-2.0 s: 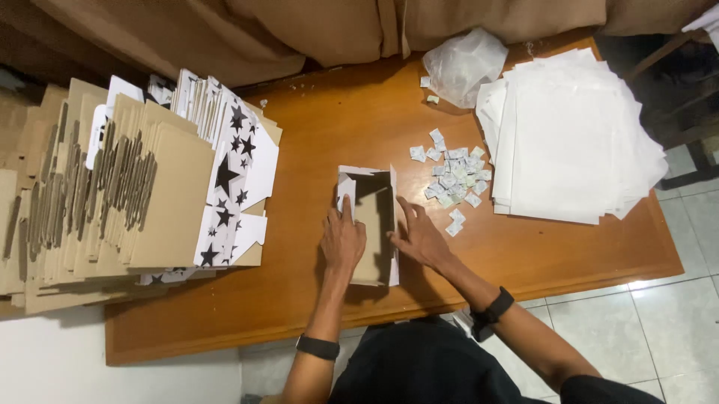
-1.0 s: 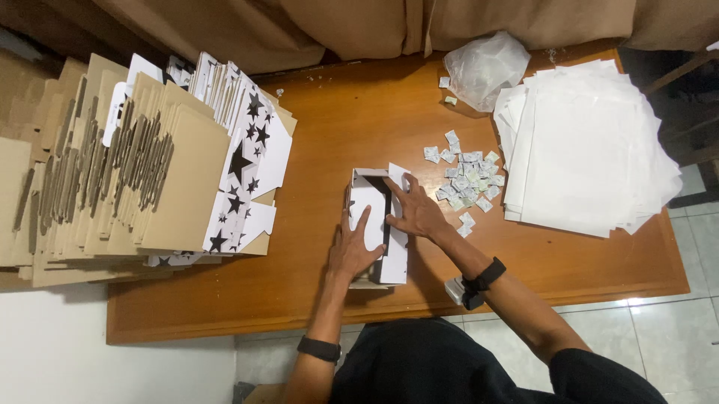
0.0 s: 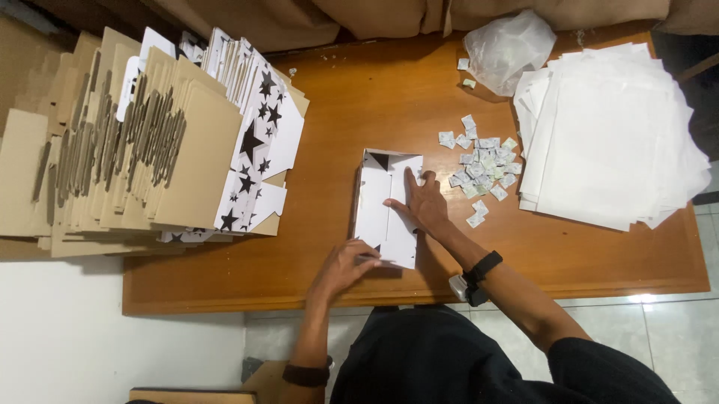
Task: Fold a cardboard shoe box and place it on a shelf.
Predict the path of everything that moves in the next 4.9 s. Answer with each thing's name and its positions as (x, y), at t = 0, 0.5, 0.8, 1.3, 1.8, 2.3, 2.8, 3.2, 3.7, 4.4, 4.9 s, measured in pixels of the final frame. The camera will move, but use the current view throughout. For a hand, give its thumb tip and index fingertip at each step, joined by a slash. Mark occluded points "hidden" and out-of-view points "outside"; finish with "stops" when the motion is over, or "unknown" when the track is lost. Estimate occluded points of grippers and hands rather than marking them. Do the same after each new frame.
star-patterned cardboard shoe box: (388, 209) (386, 213) (388, 214) (386, 212) (390, 217) (388, 227) (391, 229) (395, 231) (393, 229) (395, 227) (394, 223)
left hand: (381, 267)/(378, 257) (375, 243)/(379, 234) (372, 242)/(376, 234) (371, 240)/(372, 233) (380, 243)/(369, 215) (389, 181)/(400, 169) (382, 204)/(389, 201) (382, 206)/(390, 202) (386, 205)/(392, 202) (387, 209)/(364, 182) (388, 235)/(368, 199)
right hand: (384, 205)/(411, 168) (384, 217)/(413, 178) (389, 218)/(415, 176) (391, 218)/(414, 174) (387, 223)/(415, 183) (386, 223)/(414, 187) (395, 217)/(418, 196) (397, 218)/(418, 192) (395, 216)/(416, 192) (399, 215)/(418, 188) (407, 215)/(436, 190)

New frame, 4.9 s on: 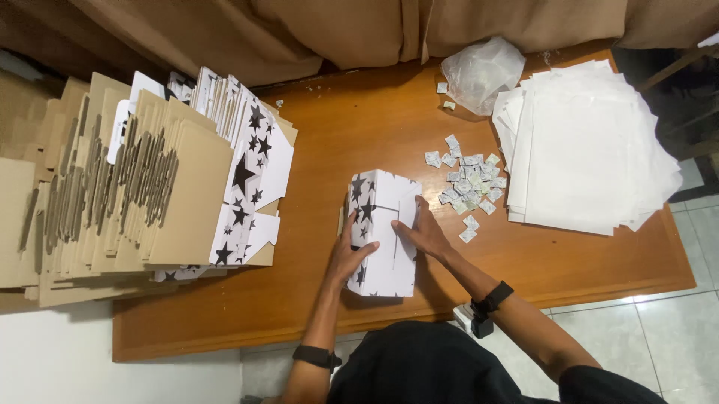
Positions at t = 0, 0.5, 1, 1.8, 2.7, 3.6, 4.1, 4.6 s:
star-patterned cardboard shoe box: (382, 233) (363, 211) (368, 212) (371, 228) (378, 208) (366, 227) (369, 213) (369, 213)
left hand: (377, 245)/(354, 212) (371, 256)/(362, 208) (372, 268)/(362, 238) (342, 280)/(332, 264) (342, 265)/(340, 249) (449, 292)/(440, 257) (557, 238)/(542, 210) (579, 170)/(554, 156)
right hand: (393, 225)/(419, 198) (415, 205)/(428, 171) (415, 235)/(419, 214) (420, 257)/(429, 226) (424, 255)/(439, 229) (509, 297)/(543, 272) (608, 253)/(634, 231) (656, 178)/(666, 162)

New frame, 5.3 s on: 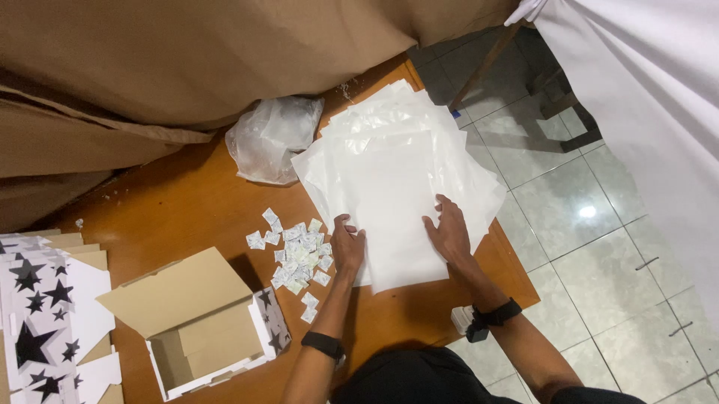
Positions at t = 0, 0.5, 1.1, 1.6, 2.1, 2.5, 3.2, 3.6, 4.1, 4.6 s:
white tissue paper sheet: (395, 213) (387, 220) (286, 215) (244, 304) (204, 338) (210, 346) (211, 350) (206, 351) (200, 353) (212, 356)
left hand: (364, 234)/(348, 217) (346, 237)/(340, 228) (257, 283)/(253, 283) (162, 377)/(150, 356) (120, 400)/(122, 394) outside outside outside (164, 393)/(162, 374) (202, 387)/(178, 353)
right hand: (424, 220)/(439, 197) (428, 224)/(435, 222) (371, 260)/(384, 259) (278, 304)/(285, 288) (248, 318)/(254, 309) (249, 315)/(257, 306) (239, 314)/(251, 301) (237, 317)/(253, 305) (230, 352)/(215, 330) (228, 361)/(212, 328)

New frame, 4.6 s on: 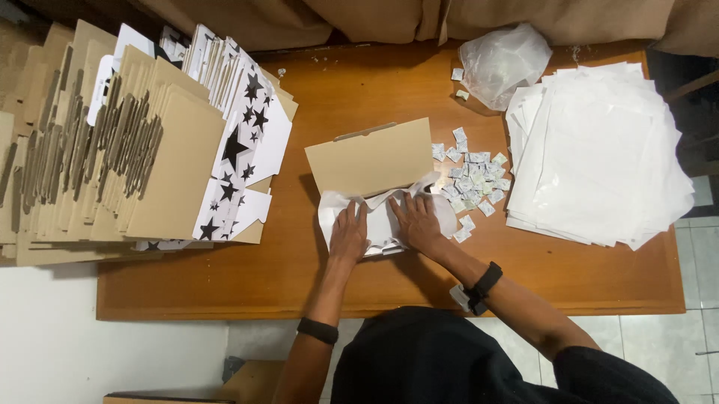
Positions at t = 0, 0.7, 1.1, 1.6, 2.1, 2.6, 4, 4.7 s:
white tissue paper sheet: (383, 220) (380, 226) (380, 225) (382, 228) (382, 223) (401, 210) stops
small silica gel packet: hidden hidden hidden hidden hidden hidden (519, 152) (536, 158)
left hand: (368, 242)/(362, 204) (370, 254)/(360, 207) (367, 251)/(362, 208) (353, 244)/(362, 211) (358, 233)/(364, 212) (430, 229)/(421, 200) (514, 166)/(502, 151) (530, 161)/(525, 158)
right hand: (395, 230)/(393, 195) (402, 225)/(392, 197) (404, 229)/(395, 200) (409, 227)/(396, 203) (407, 221)/(404, 202) (464, 226)/(477, 198) (534, 158)/(531, 137) (546, 160)/(550, 155)

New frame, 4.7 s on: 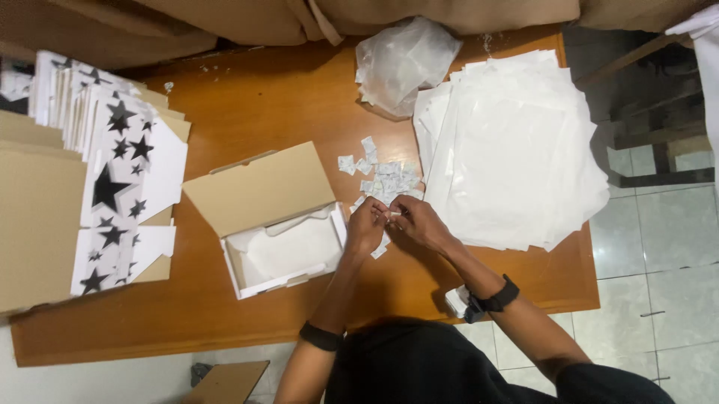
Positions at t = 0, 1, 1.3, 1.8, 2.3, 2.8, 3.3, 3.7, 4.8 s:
star-patterned cardboard shoe box: (273, 228) (273, 228) (273, 228) (286, 240) (279, 255) (279, 252) (283, 249) stops
small silica gel packet: (389, 213) (255, 283) hidden hidden hidden hidden hidden hidden hidden
left hand: (387, 214)/(382, 211) (253, 291)/(249, 279) (216, 272)/(208, 257) (205, 215)/(195, 194) (192, 267)/(190, 254) (225, 316)/(231, 306) (232, 312)/(241, 305) (231, 316)/(243, 305) (248, 316)/(248, 311)
right hand: (393, 218)/(398, 212) (263, 291)/(263, 275) (257, 276)/(258, 260) (243, 214)/(230, 180) (231, 251)/(226, 235) (276, 305)/(260, 294) (282, 307)/(268, 300) (280, 310)/(266, 299) (279, 319)/(259, 309)

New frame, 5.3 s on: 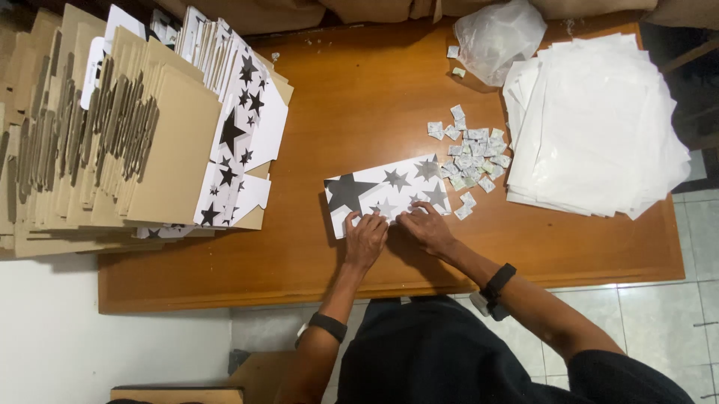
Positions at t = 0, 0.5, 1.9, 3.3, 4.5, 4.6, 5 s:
star-patterned cardboard shoe box: (385, 195) (390, 178) (344, 308) hidden hidden hidden hidden
left hand: (385, 229)/(385, 223) (423, 232)/(412, 224) (387, 367)/(349, 371) unknown
right hand: (415, 235)/(400, 218) (438, 152)/(444, 129) (415, 308)/(386, 263) outside unknown

